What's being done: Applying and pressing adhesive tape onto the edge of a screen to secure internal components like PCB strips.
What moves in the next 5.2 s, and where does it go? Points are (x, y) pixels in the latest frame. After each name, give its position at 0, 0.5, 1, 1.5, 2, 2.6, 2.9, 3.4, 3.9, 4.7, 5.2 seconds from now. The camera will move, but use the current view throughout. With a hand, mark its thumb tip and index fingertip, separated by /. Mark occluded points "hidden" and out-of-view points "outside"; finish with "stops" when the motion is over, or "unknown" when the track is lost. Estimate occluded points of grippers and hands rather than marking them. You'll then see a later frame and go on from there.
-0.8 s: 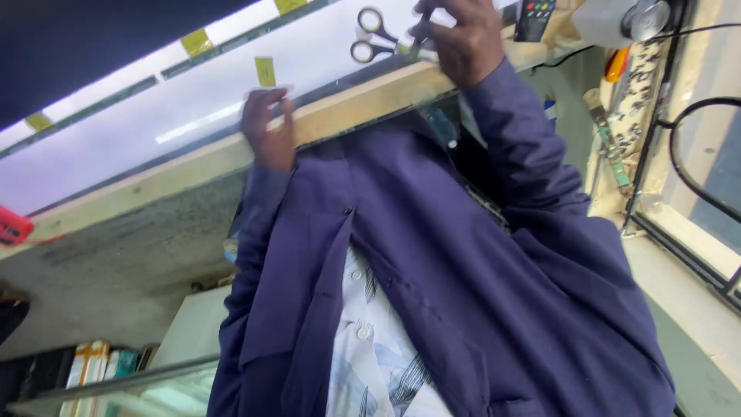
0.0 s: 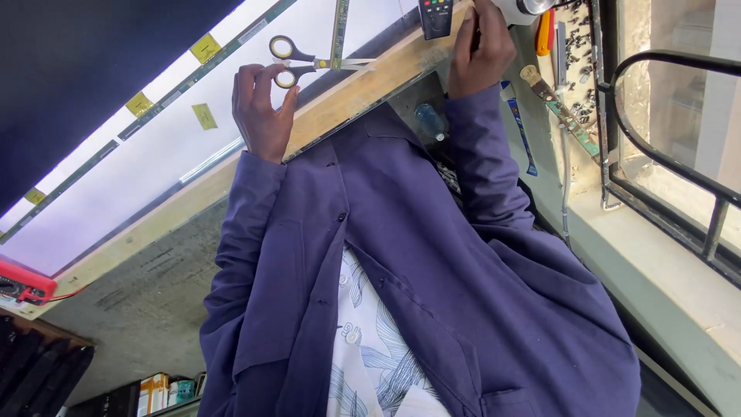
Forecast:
small white cotton wad: hidden hidden (483, 15) outside outside outside outside (541, 15) (108, 198) (90, 165) (86, 168)
left hand: (295, 85)/(281, 68) (296, 87)/(282, 66) (296, 85)/(283, 66) (295, 91)/(280, 68) (287, 96)/(266, 72) (264, 104)/(254, 83) (246, 112)/(236, 93) (178, 184)/(170, 174) (129, 189)/(98, 181) (138, 160)/(103, 158) (132, 169)/(105, 161)
right hand: (475, 11)/outside outside (483, 23)/(481, 19) outside outside outside outside (545, 20)/(543, 27) (107, 197)/(110, 198) (82, 162)/(85, 162) (74, 161)/(83, 168)

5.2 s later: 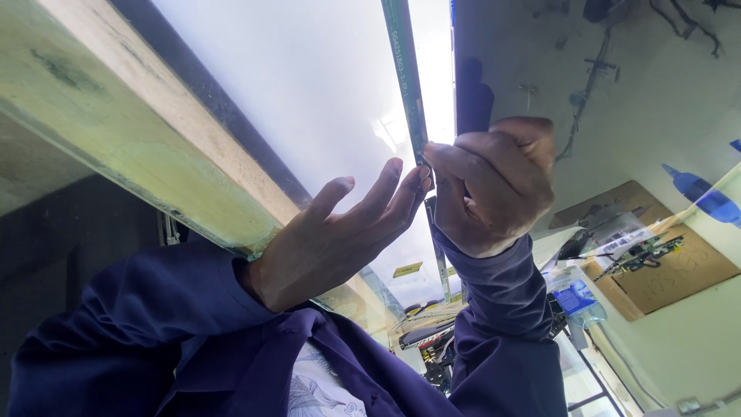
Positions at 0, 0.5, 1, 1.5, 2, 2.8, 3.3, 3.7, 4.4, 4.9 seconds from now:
small white cotton wad: (425, 151) (421, 144) (421, 146) (421, 132) (420, 128) (420, 113) (422, 112) hidden hidden hidden
right hand: (451, 144)/(431, 152) (437, 139)/(431, 150) (442, 137)/(432, 149) (441, 127)/(425, 136) (443, 130)/(421, 134) (440, 107)/(424, 119) (435, 109)/(430, 117) (450, 139)/(433, 130) (455, 165)/(435, 119) (440, 155)/(430, 119)

